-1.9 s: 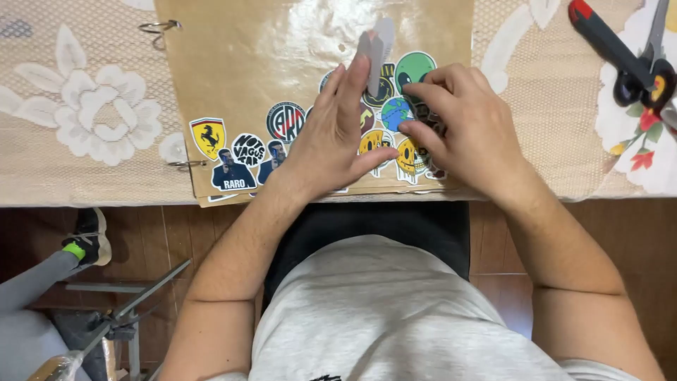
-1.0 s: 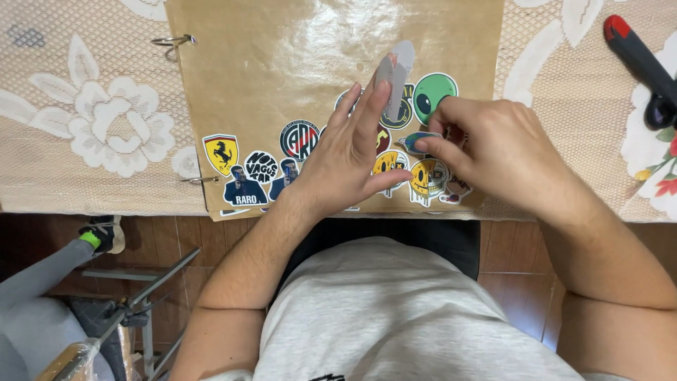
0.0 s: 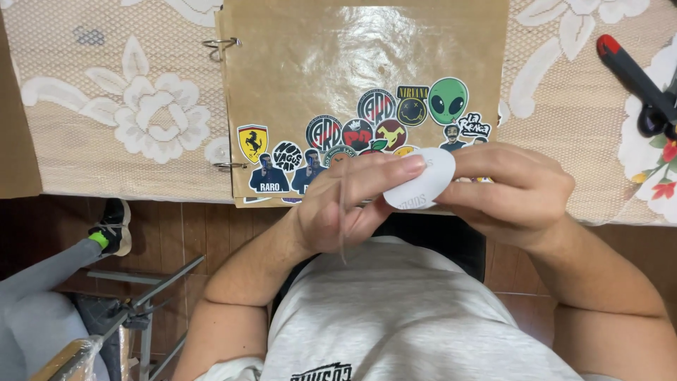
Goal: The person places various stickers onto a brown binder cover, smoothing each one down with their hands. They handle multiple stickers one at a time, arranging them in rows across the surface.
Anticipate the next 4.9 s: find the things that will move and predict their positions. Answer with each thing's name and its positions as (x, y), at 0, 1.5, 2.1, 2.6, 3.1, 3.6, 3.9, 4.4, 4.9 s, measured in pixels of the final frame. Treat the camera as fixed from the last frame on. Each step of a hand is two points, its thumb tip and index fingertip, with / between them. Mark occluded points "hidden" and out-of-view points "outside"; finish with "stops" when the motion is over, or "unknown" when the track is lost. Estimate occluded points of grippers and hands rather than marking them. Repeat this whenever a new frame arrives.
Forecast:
blue and green Earth sticker: (419, 179) (275, 84) (126, 41) (144, 45) (145, 44) (149, 44) (149, 45) (175, 51) (204, 53)
round CARP football crest sticker: (325, 134) (322, 140) (271, 15) (263, 24) (264, 24) (264, 25) (263, 24) (262, 29) (261, 22)
round orange and green Sagittarius sticker: (343, 196) (248, 62) (153, 47) (64, 34) (67, 31) (71, 31) (70, 31) (105, 22) (149, 24)
Nirvana smiley sticker: (343, 235) (268, 90) (25, 63) (35, 72) (41, 70) (46, 69) (45, 71) (57, 54) (81, 40)
left hand: (402, 189)/(334, 211) (340, 164)/(243, 96) (149, 89)/(37, 64) (178, 98)/(68, 85) (184, 101)/(69, 82) (186, 101)/(72, 82) (187, 103)/(71, 84) (188, 109)/(74, 74) (174, 126)/(86, 47)
right hand: (437, 195)/(433, 189) (325, 127)/(333, 125) (281, 0)/outside (264, 7)/(272, 6) (267, 10)/outside (268, 11)/outside (267, 12)/outside (265, 30)/(272, 14) (266, 15)/(283, 5)

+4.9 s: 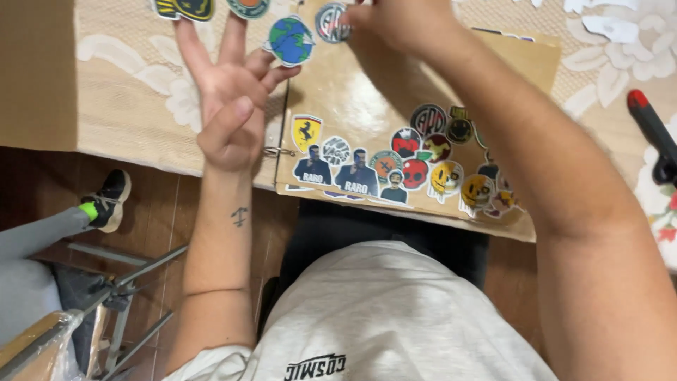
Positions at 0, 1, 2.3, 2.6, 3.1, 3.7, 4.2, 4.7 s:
blue and green Earth sticker: (290, 40) (402, 96) (270, 73) (279, 86) (283, 91) (287, 86) (364, 74) (395, 42)
round CARP football crest sticker: (428, 121) (426, 127) (373, 34) (375, 32) (374, 35) (367, 36) (371, 30) (371, 30)
round orange and green Sagittarius sticker: (249, 4) (380, 61) (211, 45) (221, 60) (229, 67) (235, 49) outside outside
Nirvana smiley sticker: (184, 6) (392, 94) (200, 79) (212, 91) (219, 98) (201, 75) outside outside
left hand: (254, 103)/(175, 14) (426, 166)/(391, 92) (311, 136)/(206, 94) (310, 141)/(217, 94) (317, 147)/(221, 106) (303, 139)/(201, 87) (320, 140)/(258, 22) (328, 97)/outside
right hand: (339, 17)/(355, 11) (423, 127)/(436, 110) (374, 35)/(381, 9) (375, 34)/(385, 6) (370, 39)/(382, 13) (365, 38)/(390, 9) (363, 74)/(371, 56) (399, 42)/(402, 26)

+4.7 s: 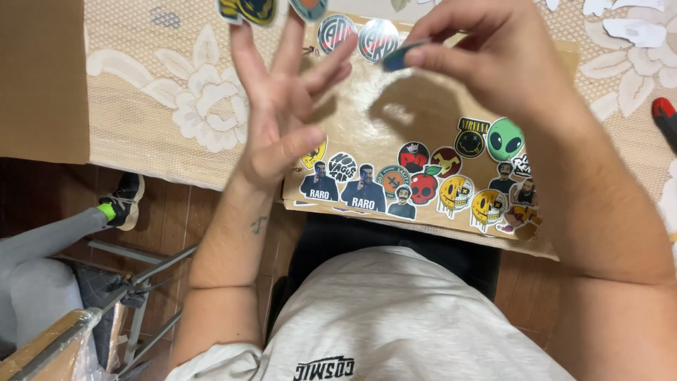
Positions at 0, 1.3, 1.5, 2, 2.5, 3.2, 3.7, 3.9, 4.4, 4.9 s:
blue and green Earth sticker: (402, 56) (416, 45) stops
round orange and green Sagittarius sticker: (308, 5) hidden hidden hidden outside (457, 32) (454, 55) (453, 55) (452, 55) (448, 59)
Nirvana smiley sticker: (249, 8) hidden hidden hidden hidden hidden (385, 6) (385, 6) (385, 5) (395, 8)
left hand: (330, 126)/(234, 12) (386, 111)/outside (387, 110)/outside (387, 110)/outside (370, 76)/outside (392, 104)/outside (387, 135)/outside (388, 136)/outside (386, 136)/outside (392, 97)/outside
right hand: (406, 59)/(410, 42) (417, 53)/(436, 28) (416, 54)/(435, 34) (415, 52)/(448, 36) outside (455, 29)/(479, 36) (450, 58)/(470, 33) (449, 57)/(471, 33) (448, 58)/(470, 34) (441, 62)/(467, 26)

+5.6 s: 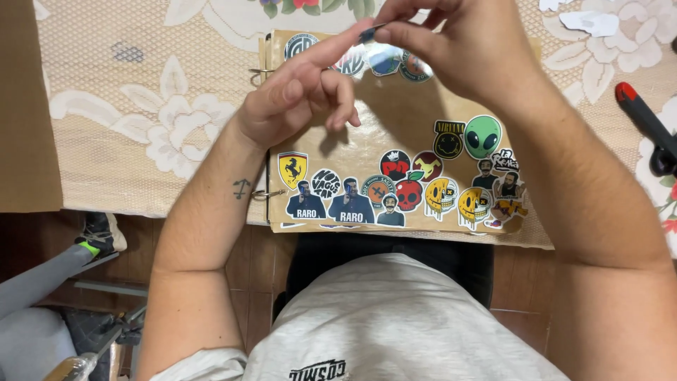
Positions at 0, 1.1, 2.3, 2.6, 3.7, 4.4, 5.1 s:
Nirvana smiley sticker: (371, 33) (451, 71) (445, 69) stops
Nirvana smiley sticker: (449, 140) (449, 140) (449, 140) (449, 140) (445, 143) (488, 76) (480, 69)
left hand: (303, 91)/(368, 26) (407, 151)/(428, 91) (409, 148)/(434, 91) (411, 145)/(432, 94) (420, 173)/(438, 89) stops
right hand: (374, 30)/(377, 27) (453, 61)/(461, 51) (437, 61)/(462, 39) (438, 63)/(455, 47) (443, 139)/(454, 131) (488, 62)/(489, 51) (470, 58)/(488, 53)

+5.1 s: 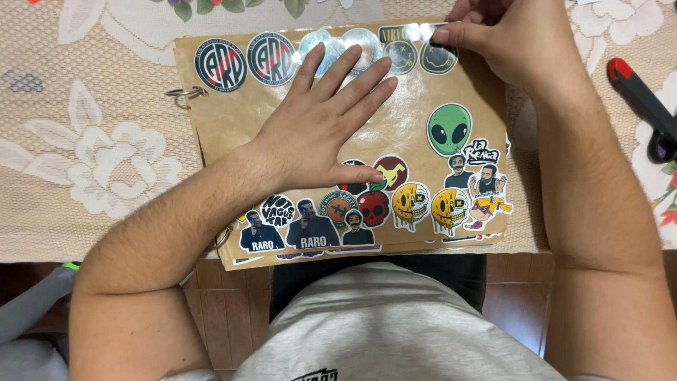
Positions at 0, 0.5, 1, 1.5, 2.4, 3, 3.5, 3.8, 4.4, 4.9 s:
green alien head sticker: (449, 129) (449, 129) (449, 129) (449, 129) (449, 129) (449, 129) (449, 129) (446, 131) (447, 133) (497, 59)
left hand: (384, 182)/(394, 83) (384, 182)/(394, 81) (384, 181)/(394, 80) (396, 174)/(408, 55) (382, 105)/outside (344, 113)/(322, 19) (376, 180)/(392, 54) (419, 203)/(454, 79) stops
right hand: (430, 36)/(450, 27) (433, 33)/(449, 23) (436, 50)/(461, 21) unknown

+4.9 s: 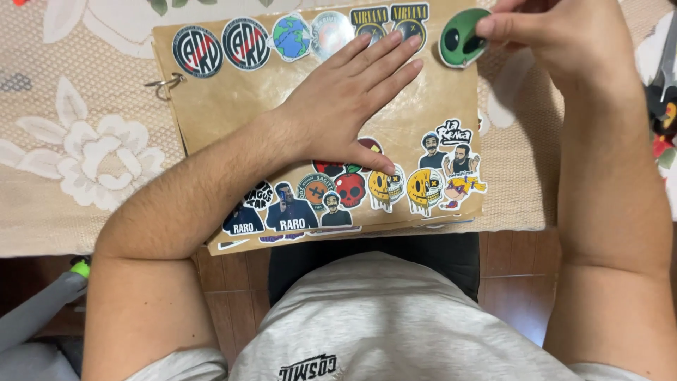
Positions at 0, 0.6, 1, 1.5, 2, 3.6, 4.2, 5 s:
green alien head sticker: (464, 38) (451, 28) (449, 25) (449, 27) (451, 24) (432, 28) stops
left hand: (395, 181)/(421, 64) (396, 179)/(421, 63) (396, 181)/(421, 63) (395, 181)/(421, 65) (397, 178)/(421, 63) (173, 23)/(166, 25) (246, 89)/(244, 94) (298, 115)/(285, 36)
right hand: (472, 33)/(488, 20) (461, 11)/outside (458, 10)/outside (441, 31)/(471, 5) (446, 28)/outside (359, 107)/(353, 91) (371, 48)/(353, 35) (350, 132)/(348, 33)

